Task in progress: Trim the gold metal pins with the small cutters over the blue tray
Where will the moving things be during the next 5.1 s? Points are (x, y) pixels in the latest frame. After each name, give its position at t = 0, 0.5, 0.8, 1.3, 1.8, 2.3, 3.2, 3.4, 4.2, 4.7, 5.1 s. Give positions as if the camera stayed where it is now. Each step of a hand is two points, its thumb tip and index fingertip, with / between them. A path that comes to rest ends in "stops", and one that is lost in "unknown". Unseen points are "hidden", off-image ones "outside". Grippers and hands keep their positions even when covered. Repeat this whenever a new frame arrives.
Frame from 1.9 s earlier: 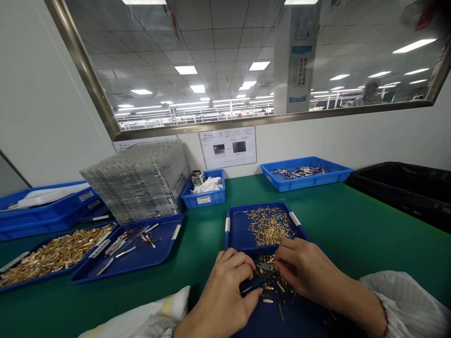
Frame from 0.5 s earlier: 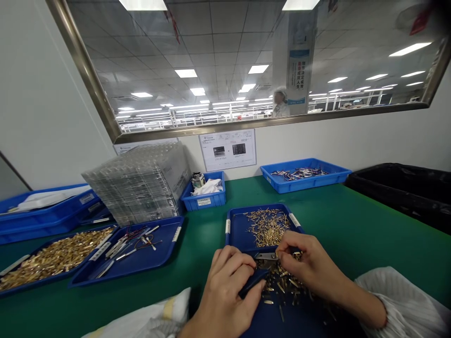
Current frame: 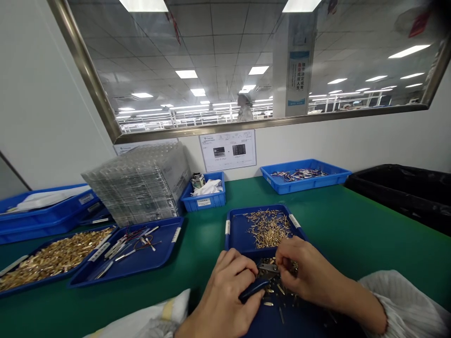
small blue-handled cutters: (257, 280) (259, 279) (247, 261) (256, 278) (256, 279) (256, 278) (257, 272) (257, 271) (259, 280) (250, 268) (255, 275)
gold metal pin: hidden hidden hidden (273, 266) (273, 264) (274, 265) (276, 259) (278, 256) (277, 269) hidden hidden
left hand: (259, 288)/(260, 293) (260, 285)/(261, 289) (247, 271)/(246, 275) (256, 287)/(255, 291) (257, 286)/(257, 292) (257, 285)/(256, 291) (258, 280)/(259, 286) (258, 279)/(257, 284) (261, 286)/(263, 291) (250, 275)/(249, 281) (253, 282)/(253, 289)
right hand: (288, 268)/(285, 273) (282, 262)/(284, 270) (281, 260)/(275, 259) (279, 259)/(274, 269) (278, 261)/(275, 269) (281, 263)/(276, 271) (284, 257)/(282, 267) (281, 252)/(283, 261) (283, 267)/(285, 274) (284, 308)/(282, 315) (282, 257)/(274, 266)

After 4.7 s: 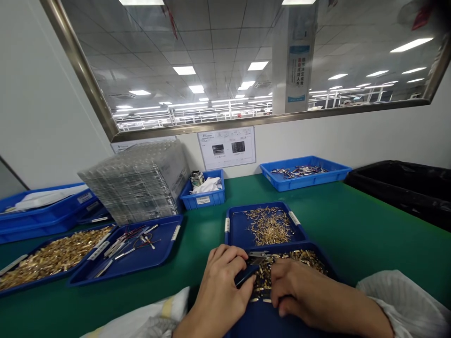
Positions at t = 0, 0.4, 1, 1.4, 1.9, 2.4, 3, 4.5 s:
small blue-handled cutters: (249, 266) (254, 273) (255, 274) (256, 273) (256, 268) (260, 278) (255, 273) (256, 273)
gold metal pin: hidden (272, 260) (273, 260) (273, 260) (277, 253) (278, 269) (290, 232) hidden
left hand: (249, 273)/(248, 278) (252, 280)/(252, 287) (256, 281)/(254, 287) (255, 280)/(255, 287) (257, 276)/(256, 281) (260, 286)/(262, 292) (252, 281)/(252, 288) (254, 282)/(255, 287)
right hand: (283, 305)/(281, 312) (281, 255)/(273, 264) (279, 256)/(280, 267) (280, 258)/(276, 266) (282, 252)/(284, 260) (286, 267)/(286, 274) (300, 249)/(290, 238) (280, 255)/(281, 267)

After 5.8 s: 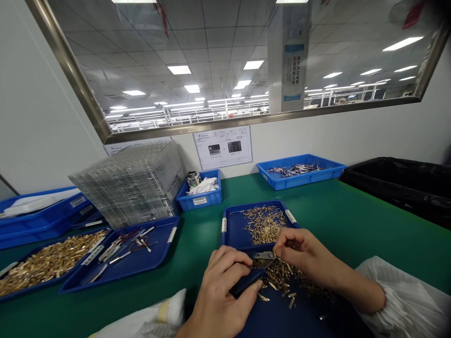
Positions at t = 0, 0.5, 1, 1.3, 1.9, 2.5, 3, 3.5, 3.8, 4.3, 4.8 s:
small blue-handled cutters: (254, 269) (259, 282) (249, 268) (249, 270) (254, 277) (254, 275) (255, 275) (259, 284) (255, 279) (246, 267) (246, 267)
gold metal pin: (275, 254) (276, 274) (280, 240) hidden hidden hidden hidden hidden hidden hidden hidden
gold metal pin: hidden hidden hidden hidden (272, 263) (274, 262) (278, 262) (276, 275) (275, 260) hidden hidden
left hand: (254, 278)/(254, 283) (260, 292)/(261, 296) (249, 276)/(249, 283) (248, 277)/(248, 284) (255, 284)/(254, 290) (256, 282)/(256, 289) (258, 286)/(255, 289) (261, 294)/(260, 299) (257, 286)/(256, 291) (246, 273)/(244, 278) (246, 273)/(244, 280)
right hand: (280, 253)/(281, 260) (285, 272)/(286, 278) (287, 247)/(279, 245) (284, 265)/(281, 277) (281, 263)/(276, 270) (283, 262)/(279, 270) (285, 261)/(287, 267) (286, 275)/(288, 282) (282, 253)/(280, 259) (282, 267)/(278, 275) (285, 262)/(285, 273)

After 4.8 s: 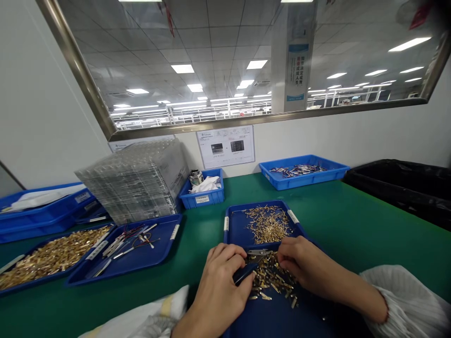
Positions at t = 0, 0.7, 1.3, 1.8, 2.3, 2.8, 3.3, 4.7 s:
small blue-handled cutters: (249, 265) (256, 278) (256, 275) (256, 274) (257, 269) (259, 281) (259, 280) (253, 269)
gold metal pin: hidden (274, 265) (273, 262) (273, 261) (278, 255) (279, 271) (278, 259) hidden
left hand: (248, 271)/(247, 277) (257, 287)/(259, 288) (257, 284)/(257, 289) (257, 281)/(257, 287) (258, 277)/(258, 282) (262, 290)/(261, 295) (262, 287)/(260, 291) (252, 277)/(250, 284)
right hand: (287, 261)/(287, 272) (284, 257)/(281, 271) (280, 260)/(277, 269) (282, 261)/(278, 269) (285, 253)/(286, 262) (291, 272)/(288, 277) (286, 253)/(285, 260) (289, 262)/(284, 271)

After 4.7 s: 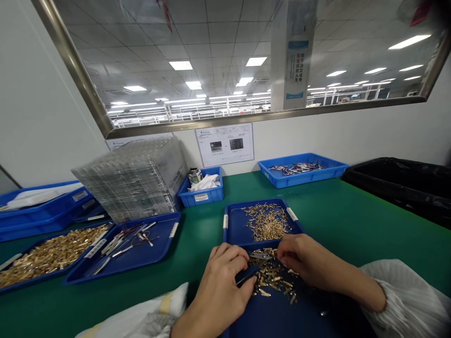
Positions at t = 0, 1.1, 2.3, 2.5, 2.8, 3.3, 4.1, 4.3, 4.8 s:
small blue-handled cutters: (252, 267) (256, 274) (256, 270) (257, 269) (257, 269) (260, 281) (253, 267) stops
gold metal pin: (275, 254) (273, 263) (274, 259) (275, 256) (280, 256) (278, 272) hidden hidden hidden
left hand: (251, 274)/(249, 281) (256, 282)/(259, 283) (256, 277)/(257, 282) (258, 276)/(260, 281) (259, 278)/(257, 282) (262, 288)/(257, 295) (252, 273)/(250, 279) stops
right hand: (288, 259)/(283, 268) (280, 261)/(284, 272) (282, 259)/(277, 267) (284, 257)/(281, 265) (284, 255)/(288, 261) (288, 273)/(290, 279) (302, 276)/(289, 265) (286, 261)/(284, 269) (283, 252)/(278, 259)

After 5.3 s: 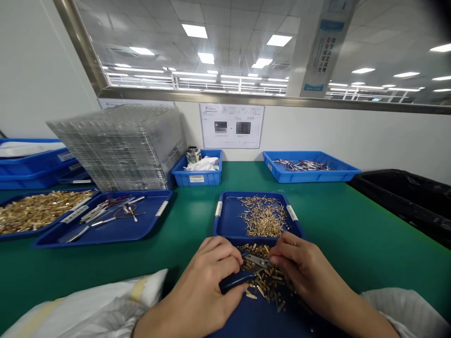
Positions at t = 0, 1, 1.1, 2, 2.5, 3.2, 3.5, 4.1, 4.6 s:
small blue-handled cutters: (245, 271) (245, 272) (246, 273) (252, 279) (243, 266) (241, 263) (244, 271) (245, 272) (248, 270)
gold metal pin: (268, 262) (267, 261) (269, 262) (271, 273) (282, 226) hidden hidden hidden hidden
gold metal pin: hidden hidden hidden hidden hidden (266, 252) (266, 260) (267, 261) (274, 258)
left hand: (244, 280)/(243, 283) (246, 279)/(243, 286) (247, 280)/(244, 286) (249, 290)/(246, 295) (243, 272)/(243, 276) (239, 268)/(238, 274) (246, 282)/(244, 284) (245, 280)/(245, 284) (248, 280)/(250, 283)
right hand: (274, 256)/(273, 270) (275, 260)/(271, 270) (277, 264)/(276, 275) (279, 272)/(278, 281) (288, 239)/(278, 236) (276, 253)/(270, 265) (275, 254)/(271, 268) (276, 261)/(271, 270) (281, 257)/(285, 269)

